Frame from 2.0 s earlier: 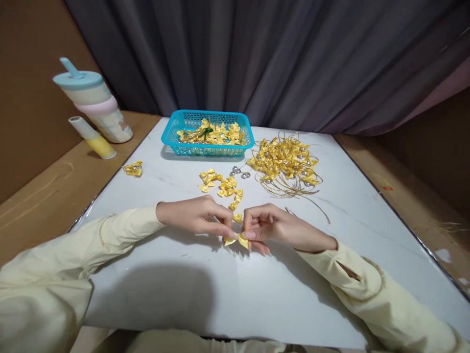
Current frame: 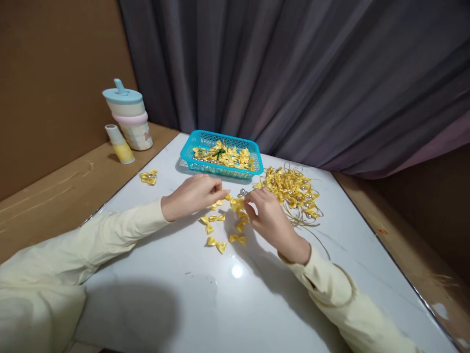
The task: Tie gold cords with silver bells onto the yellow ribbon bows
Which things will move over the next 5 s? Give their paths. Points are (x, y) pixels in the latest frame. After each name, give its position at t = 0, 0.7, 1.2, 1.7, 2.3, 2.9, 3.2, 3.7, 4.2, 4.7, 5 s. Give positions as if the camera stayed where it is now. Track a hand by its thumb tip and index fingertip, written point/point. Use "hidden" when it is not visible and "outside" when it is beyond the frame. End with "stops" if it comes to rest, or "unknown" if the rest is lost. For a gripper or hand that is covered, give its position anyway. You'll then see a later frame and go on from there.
yellow ribbon bow: (228, 197) (253, 222) (246, 244) (246, 250) (254, 255) (253, 253) (256, 253) (265, 257) (264, 251) (252, 240) (240, 231)
left hand: (233, 193)/(219, 202) (244, 227)/(241, 238) (240, 245)/(246, 239) (239, 251)/(243, 244) (241, 256)/(244, 255) (241, 254)/(243, 254) (243, 254)/(245, 253) (243, 258)/(239, 258) (244, 245)/(239, 251) (244, 234)/(233, 242) (238, 219)/(230, 226)
right hand: (247, 203)/(244, 207) (258, 225)/(252, 221) (249, 242)/(248, 242) (252, 256)/(253, 257) (252, 263)/(255, 254) (249, 262)/(253, 253) (252, 261)/(257, 256) (263, 262)/(272, 255) (261, 251)/(267, 250) (252, 244)/(256, 241) (246, 227)/(249, 223)

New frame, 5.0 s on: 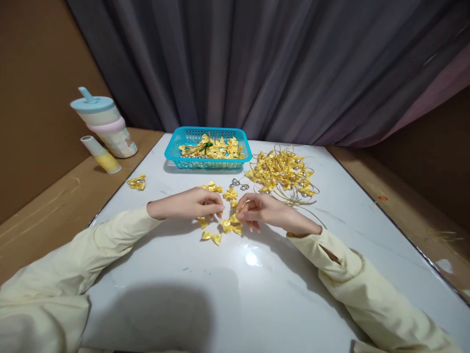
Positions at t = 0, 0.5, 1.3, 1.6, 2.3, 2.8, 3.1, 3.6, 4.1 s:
yellow ribbon bow: hidden (206, 198) (208, 197) (223, 208) (229, 216) (229, 220) (231, 233) stops
left hand: (226, 209)/(221, 217) (212, 188)/(211, 190) (209, 200)/(207, 201) (226, 206)/(222, 218) (230, 214)/(230, 211) (230, 220)/(230, 215) (231, 231)/(234, 223) (228, 246)/(224, 241) (229, 246)/(230, 241)
right hand: (236, 216)/(239, 211) (247, 206)/(243, 203) (243, 203)/(237, 202) (235, 214)/(226, 207) (229, 227)/(236, 218) (230, 228)/(238, 223) (233, 239)/(241, 234) (233, 244)/(243, 236) (232, 239)/(240, 244)

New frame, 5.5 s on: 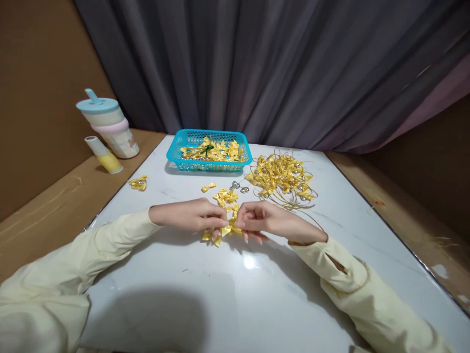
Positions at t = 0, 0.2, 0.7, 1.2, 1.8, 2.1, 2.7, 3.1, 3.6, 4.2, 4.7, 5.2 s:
yellow ribbon bow: (231, 227) (229, 218) (232, 225) stops
left hand: (227, 226)/(219, 235) (226, 214)/(214, 223) (215, 208)/(211, 203) (218, 197)/(216, 195) (224, 208)/(230, 198) (224, 200)/(226, 200) (228, 201)/(231, 196) (227, 207)/(230, 199) (228, 210)/(225, 205) (222, 189)/(220, 199) (181, 268)/(164, 279) (182, 266)/(170, 274)
right hand: (236, 227)/(242, 229) (235, 213)/(240, 215) (242, 201)/(244, 201) (242, 206)/(228, 201) (234, 208)/(231, 194) (232, 209)/(232, 201) (238, 204)/(237, 192) (237, 207)/(233, 191) (235, 207)/(236, 186) (237, 204)/(240, 186) (229, 199)/(226, 184) (251, 222)/(236, 228)

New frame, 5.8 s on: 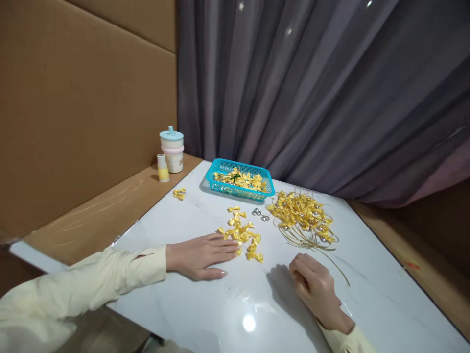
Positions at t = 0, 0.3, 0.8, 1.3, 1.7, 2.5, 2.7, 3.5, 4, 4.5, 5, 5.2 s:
gold cord: hidden hidden hidden hidden hidden outside outside (309, 239) (292, 214) (307, 220) hidden hidden
left hand: (224, 277)/(242, 256) (222, 267)/(239, 245) (213, 234)/(220, 240) (200, 237)/(201, 248) (207, 240)/(209, 251) outside outside (248, 213)/(259, 223) (225, 204)/(224, 211) (239, 185)/(233, 189) (259, 220)/(262, 225) (262, 227)/(261, 228)
right hand: (302, 267)/(296, 282) (298, 276)/(294, 287) (388, 281)/(371, 276) (437, 347)/(421, 341) outside outside outside (341, 250)/(335, 265) (324, 226)/(325, 240) unknown

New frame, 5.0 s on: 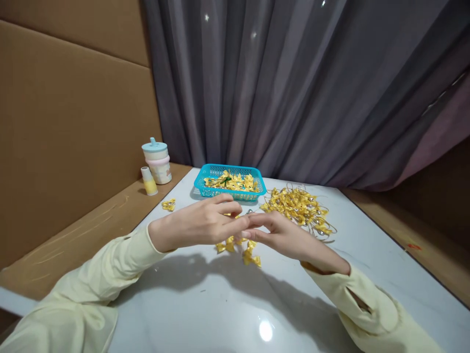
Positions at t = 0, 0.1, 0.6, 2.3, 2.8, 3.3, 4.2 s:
yellow ribbon bow: (227, 215) (227, 215) (227, 215) (227, 209) (257, 212) (259, 246) (264, 258)
gold cord: hidden hidden hidden (374, 215) (283, 233) (271, 243) (276, 251)
left hand: (239, 222)/(245, 227) (244, 228)/(244, 230) (228, 191)/(233, 173) (226, 212)/(225, 212) (254, 212)/(256, 217) (257, 232)/(256, 247) (257, 262)/(262, 253)
right hand: (239, 235)/(231, 237) (240, 241)/(233, 241) (268, 201)/(266, 206) (413, 155)/(401, 153) (270, 219)/(264, 219) (269, 244)/(263, 246) (274, 254)/(269, 259)

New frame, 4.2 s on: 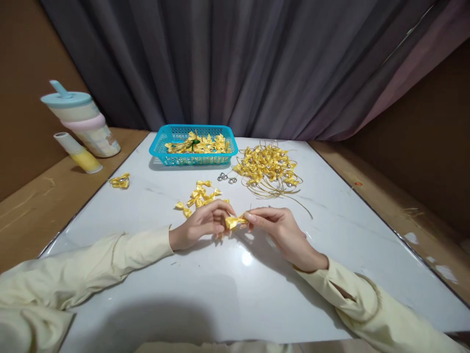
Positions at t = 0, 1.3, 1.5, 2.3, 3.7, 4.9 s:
yellow ribbon bow: (236, 222) (232, 220) (230, 218) (234, 206) (234, 210) (234, 217)
gold cord: (248, 212) hidden hidden (241, 221) (236, 222) (239, 224)
left hand: (229, 227)/(234, 216) (236, 228)/(236, 227) (234, 225)/(236, 224) (232, 211)/(231, 214) (233, 212)/(229, 220) (235, 216)/(223, 229)
right hand: (246, 215)/(242, 221) (242, 223)/(234, 225) (244, 226)/(231, 225) (247, 210)/(243, 208) (238, 221)/(240, 233) (241, 220)/(241, 226)

